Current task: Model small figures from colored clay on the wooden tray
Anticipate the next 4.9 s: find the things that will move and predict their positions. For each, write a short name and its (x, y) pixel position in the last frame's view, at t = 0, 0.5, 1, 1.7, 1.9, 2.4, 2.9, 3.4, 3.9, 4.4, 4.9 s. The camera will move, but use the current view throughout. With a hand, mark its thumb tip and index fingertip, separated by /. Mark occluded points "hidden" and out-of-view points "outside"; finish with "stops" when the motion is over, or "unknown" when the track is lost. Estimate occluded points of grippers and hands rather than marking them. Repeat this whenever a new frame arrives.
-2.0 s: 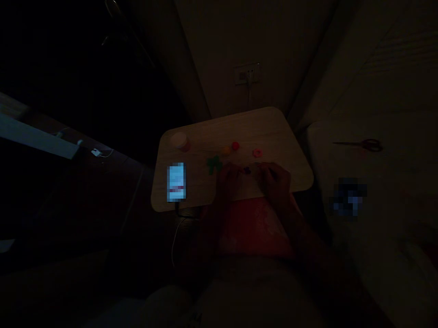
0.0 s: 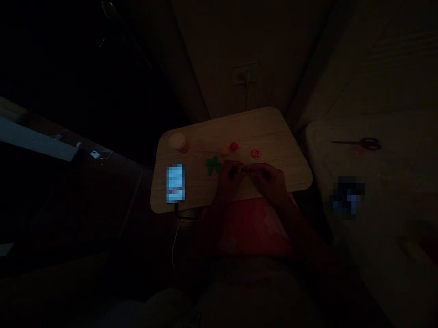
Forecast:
left hand: (245, 171)/(242, 167) (246, 171)/(244, 169) (247, 173)/(245, 169) (247, 173)/(247, 169) (247, 173)/(247, 169) (237, 168)/(233, 163) (242, 168)/(240, 167) (251, 176)/(247, 179) (249, 174)/(247, 183) (248, 174)/(247, 181) (245, 173)/(240, 182)
right hand: (251, 173)/(250, 170) (254, 171)/(252, 169) (253, 173)/(250, 173) (253, 173)/(252, 169) (252, 174)/(251, 168) (251, 172)/(250, 169) (250, 173)/(249, 168) (247, 178)/(244, 171) (247, 179)/(246, 178) (247, 179)/(246, 180) (262, 168)/(259, 169)

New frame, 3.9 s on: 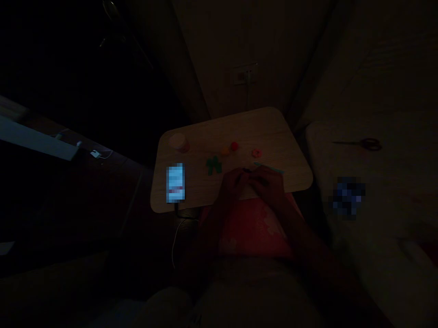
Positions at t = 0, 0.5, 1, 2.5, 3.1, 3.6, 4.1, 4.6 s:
left hand: (249, 174)/(247, 183) (248, 174)/(247, 181) (245, 173)/(240, 182) (242, 171)/(240, 182) (243, 171)/(242, 178) (241, 168)/(245, 171) (244, 169)/(245, 172) (245, 170)/(247, 173)
right hand: (247, 179)/(246, 178) (247, 179)/(246, 180) (262, 168)/(260, 169) (255, 171)/(253, 166) (254, 171)/(252, 170) (255, 170)/(252, 169) (251, 174)/(254, 175) (258, 169)/(253, 165)

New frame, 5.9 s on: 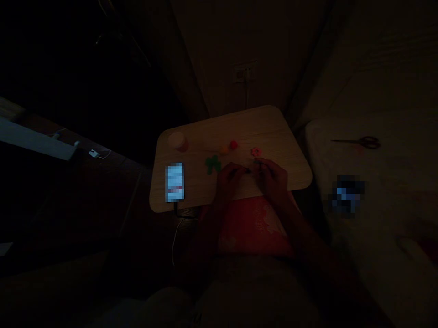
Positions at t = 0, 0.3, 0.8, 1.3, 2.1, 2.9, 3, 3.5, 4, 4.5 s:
right hand: (262, 166)/(255, 159) (261, 166)/(254, 159) (254, 170)/(253, 167) (258, 168)/(253, 167) (256, 168)/(254, 170) (258, 167)/(252, 165) (255, 168)/(252, 167) (257, 168)/(253, 173) (255, 169)/(253, 164) (258, 167)/(253, 172)

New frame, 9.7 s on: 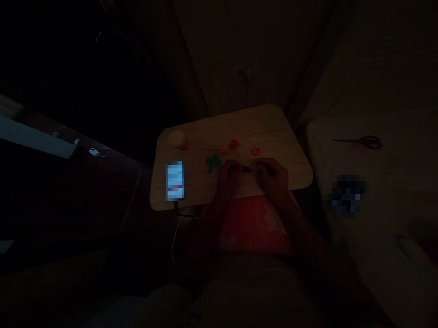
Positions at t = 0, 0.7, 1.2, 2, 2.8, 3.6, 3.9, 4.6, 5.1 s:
left hand: (239, 166)/(240, 169) (245, 171)/(246, 167) (247, 171)/(246, 166) (246, 171)/(241, 171) (238, 165)/(234, 163) (248, 171)/(247, 178) (245, 169)/(248, 178) (247, 173)/(251, 174) (247, 171)/(252, 175)
right hand: (258, 167)/(255, 163) (257, 167)/(255, 163) (253, 169)/(252, 167) (252, 171)/(248, 170) (252, 170)/(248, 164) (249, 175)/(244, 171) (246, 179)/(244, 170) (246, 180)/(241, 171) (248, 177)/(243, 176)

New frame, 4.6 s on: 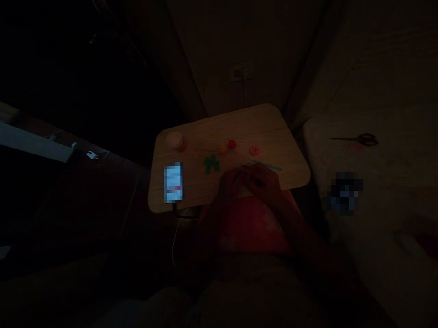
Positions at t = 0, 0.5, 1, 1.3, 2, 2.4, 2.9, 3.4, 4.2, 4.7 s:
left hand: (245, 173)/(250, 174) (245, 171)/(250, 175) (247, 173)/(249, 176) (245, 171)/(248, 174) (245, 173)/(239, 180) stops
right hand: (244, 180)/(239, 172) (246, 178)/(242, 176) (245, 177)/(243, 178) (244, 177)/(243, 176) (248, 173)/(246, 174) (261, 165)/(253, 163) (252, 170)/(253, 170) (257, 167)/(253, 169) (252, 170)/(256, 176) (261, 168)/(252, 160)

